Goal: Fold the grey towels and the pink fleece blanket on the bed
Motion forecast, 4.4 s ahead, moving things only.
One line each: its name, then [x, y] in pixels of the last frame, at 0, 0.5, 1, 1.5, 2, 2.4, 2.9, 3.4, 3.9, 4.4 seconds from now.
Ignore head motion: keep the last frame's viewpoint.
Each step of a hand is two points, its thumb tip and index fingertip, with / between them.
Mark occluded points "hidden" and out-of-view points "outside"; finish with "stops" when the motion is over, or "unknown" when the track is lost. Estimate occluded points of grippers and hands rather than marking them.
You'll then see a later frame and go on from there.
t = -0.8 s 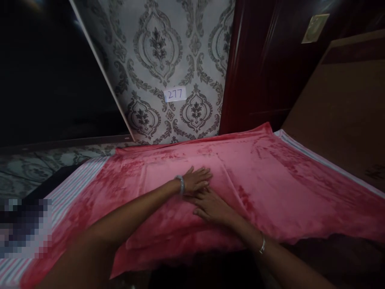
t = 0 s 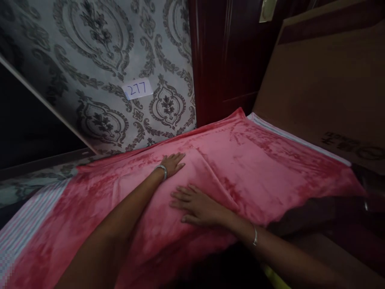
left hand: [184, 164]/[184, 155] [204, 170]/[208, 161] [197, 154]/[200, 151] [186, 167]/[191, 160] [169, 179]/[174, 168] [166, 172]/[167, 162] [150, 199]/[155, 184] [141, 181]/[146, 173] [140, 202]/[142, 184] [152, 240]/[152, 216]
right hand: [180, 223]/[170, 205] [200, 214]/[191, 196] unknown

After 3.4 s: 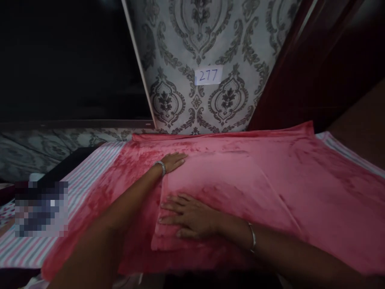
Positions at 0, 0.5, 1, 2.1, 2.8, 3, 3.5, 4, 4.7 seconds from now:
left hand: [185, 161]/[187, 155] [189, 179]/[190, 164] [193, 218]/[195, 196] [218, 254]/[219, 225] [203, 250]/[200, 222] [203, 249]/[199, 222] [194, 245]/[197, 219] [229, 247]/[228, 219] [238, 240]/[243, 215]
right hand: [175, 239]/[160, 222] [205, 216]/[194, 195] [249, 204]/[242, 185] [227, 185]/[218, 171] [169, 177]/[164, 166] [169, 170]/[165, 161] [176, 178]/[170, 165] [204, 172]/[197, 162] [225, 168]/[218, 156]

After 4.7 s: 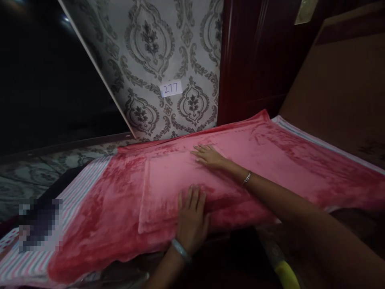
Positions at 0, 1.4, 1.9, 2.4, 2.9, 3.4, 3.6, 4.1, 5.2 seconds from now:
folded pink fleece blanket: [185, 181] [185, 181] [185, 181] [185, 181] [185, 181] [188, 170] [185, 152] [198, 182] [196, 186]
left hand: [204, 212]/[206, 192] [229, 212]/[229, 192] [154, 219]/[151, 202] [150, 224]/[157, 203] [149, 225]/[155, 204] [129, 185]/[131, 172] [111, 136]/[110, 129] [163, 154]/[162, 149] [186, 178]/[183, 169]
right hand: [194, 160]/[190, 153] [223, 175]/[218, 165] [230, 176]/[228, 165] [240, 199]/[231, 180] [245, 198]/[232, 179] [247, 161]/[240, 152] [254, 115]/[253, 107] [219, 141]/[217, 137] [200, 164]/[195, 157]

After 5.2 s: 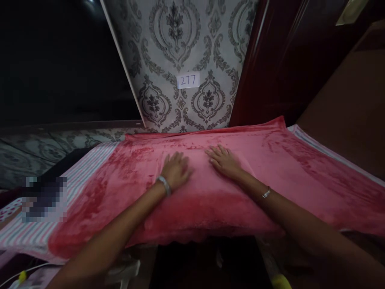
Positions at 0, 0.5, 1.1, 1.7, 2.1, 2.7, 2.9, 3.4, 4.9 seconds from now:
left hand: [193, 173]/[190, 163] [201, 226]/[211, 205] [190, 221]/[196, 201] [186, 216]/[188, 198] [178, 213]/[185, 197] [221, 167]/[226, 158] [219, 160]/[218, 152] [236, 169]/[243, 164] [199, 175]/[204, 165]
right hand: [208, 161]/[203, 153] [190, 164]/[185, 156] [177, 171]/[171, 162] [162, 163]/[159, 158] [174, 169]/[169, 159] [209, 205]/[198, 188] [209, 204]/[199, 187] [221, 206]/[210, 188] [197, 221]/[184, 202]

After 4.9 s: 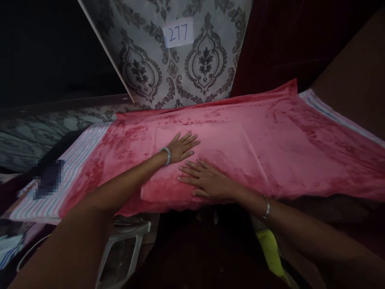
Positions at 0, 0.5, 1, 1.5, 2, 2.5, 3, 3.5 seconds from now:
left hand: [193, 152]/[199, 142] [190, 154]/[194, 141] [181, 184]/[185, 166] [156, 169]/[148, 156] [159, 153]/[156, 147] [155, 150]/[150, 141] [159, 143]/[166, 139] [173, 141]/[175, 132]
right hand: [190, 194]/[177, 179] [202, 181]/[192, 167] [229, 178]/[220, 163] [253, 162]/[253, 151] [246, 148]/[240, 142] [247, 144]/[246, 135] [164, 189]/[155, 178] [153, 199]/[141, 187]

